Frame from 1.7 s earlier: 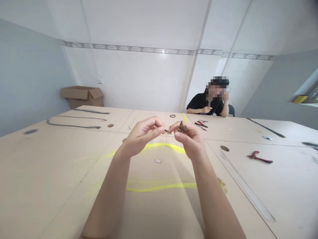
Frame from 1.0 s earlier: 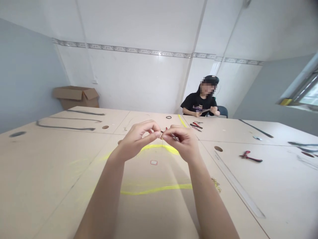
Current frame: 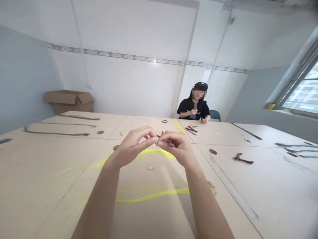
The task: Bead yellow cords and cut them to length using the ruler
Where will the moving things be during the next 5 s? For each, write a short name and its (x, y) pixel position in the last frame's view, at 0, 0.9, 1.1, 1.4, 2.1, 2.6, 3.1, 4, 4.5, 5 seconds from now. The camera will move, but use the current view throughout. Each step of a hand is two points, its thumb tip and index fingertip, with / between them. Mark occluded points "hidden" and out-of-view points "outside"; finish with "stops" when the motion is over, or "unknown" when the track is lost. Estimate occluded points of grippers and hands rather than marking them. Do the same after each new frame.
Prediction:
red-handled pliers: (166, 138) (169, 139) (169, 141) (168, 139) (172, 135) (167, 140) stops
right hand: (158, 143)/(158, 146) (160, 138)/(161, 142) (158, 140)/(160, 143) (157, 137)/(159, 141) (161, 134)/(163, 137) (162, 143)/(162, 138) (163, 145)/(163, 141) stops

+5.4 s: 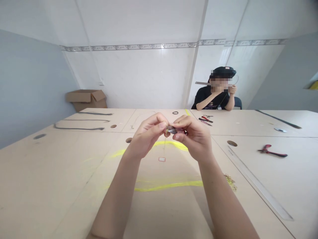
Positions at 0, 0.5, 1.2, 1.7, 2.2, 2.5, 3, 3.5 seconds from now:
red-handled pliers: (177, 131) (177, 131) (177, 131) (183, 125) (183, 126) (181, 126) (183, 125) (185, 128)
yellow beaded cord: (165, 134) (165, 134) (166, 134) (165, 132) (168, 131) (168, 130) (170, 126) (170, 130)
left hand: (166, 122)/(165, 133) (167, 123)/(165, 133) (167, 123)/(164, 133) (165, 122)/(163, 132) (169, 123)/(164, 133) (169, 123)/(164, 132) (170, 122)/(167, 130) (170, 123)/(174, 129)
right hand: (171, 136)/(173, 132) (170, 136)/(172, 132) (169, 136)/(173, 132) (177, 129)/(179, 125) (168, 127)/(171, 131) (170, 124)/(172, 130) (170, 125)/(172, 129) (173, 127)/(177, 133)

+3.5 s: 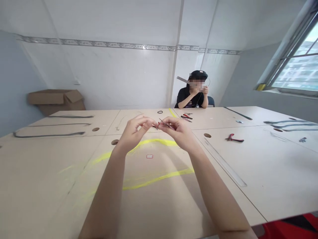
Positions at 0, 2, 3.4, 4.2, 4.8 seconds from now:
red-handled pliers: (167, 125) (219, 152) (210, 123) (208, 125) (207, 125)
clear plastic ruler: (224, 161) (221, 161) (207, 122) (204, 124) (204, 124)
yellow beaded cord: (155, 127) (146, 135) (159, 138) stops
left hand: (154, 122)/(158, 127) (143, 126)/(145, 131) (156, 132)/(156, 137) (157, 133)/(155, 140) (157, 134)/(156, 141)
right hand: (157, 124)/(161, 130) (212, 152)/(215, 151) (190, 123)/(200, 124) (189, 125)/(198, 127) (189, 125)/(198, 126)

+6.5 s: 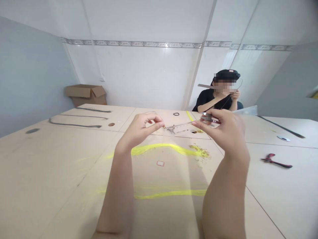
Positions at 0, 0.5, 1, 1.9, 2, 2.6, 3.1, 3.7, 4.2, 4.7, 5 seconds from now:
red-handled pliers: (211, 119) (223, 121) (240, 125) stops
clear plastic ruler: (210, 121) (220, 123) (229, 125) stops
yellow beaded cord: (164, 127) (168, 130) (172, 132) stops
left hand: (165, 122)/(162, 129) (171, 123)/(167, 131) (173, 123)/(170, 133) stops
right hand: (192, 121)/(205, 123) (199, 123)/(214, 123) (209, 124)/(222, 124) stops

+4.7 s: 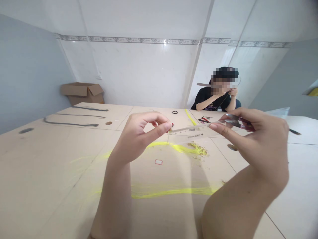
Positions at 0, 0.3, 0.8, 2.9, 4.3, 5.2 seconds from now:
red-handled pliers: (240, 123) (240, 124) (239, 123) (244, 148) (198, 129) (201, 126)
clear plastic ruler: (229, 123) (229, 124) (228, 123) (241, 171) outside outside
yellow beaded cord: (169, 131) (169, 132) (170, 131) (166, 128) (175, 129) (180, 127)
left hand: (171, 123)/(168, 134) (171, 123)/(168, 134) (171, 123)/(168, 134) (167, 122)/(165, 129) (171, 126)/(171, 132) (180, 127)/(186, 140)
right hand: (210, 123)/(222, 121) (210, 124)/(222, 121) (211, 123)/(221, 122) (227, 140)/(243, 151) (178, 127)/(179, 131) (183, 125)/(185, 127)

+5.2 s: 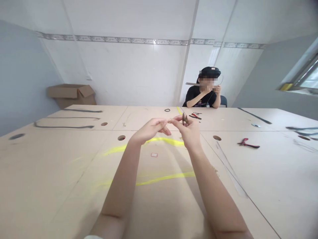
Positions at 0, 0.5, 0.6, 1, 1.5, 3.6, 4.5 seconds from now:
red-handled pliers: (185, 120) (228, 132) (227, 143) (218, 166) (221, 161) hidden (175, 118)
yellow beaded cord: (169, 121) (173, 133) (168, 141) (168, 176) hidden hidden hidden
left hand: (169, 121)/(174, 132) (135, 130)/(132, 143) (127, 138)/(122, 151) (134, 157)/(126, 165) (117, 155)/(111, 153) (158, 125)/(160, 127) (161, 120)/(161, 124)
right hand: (171, 120)/(173, 122) (212, 129)/(217, 131) (212, 141)/(215, 144) (212, 166)/(216, 171) (214, 160)/(214, 162) unknown

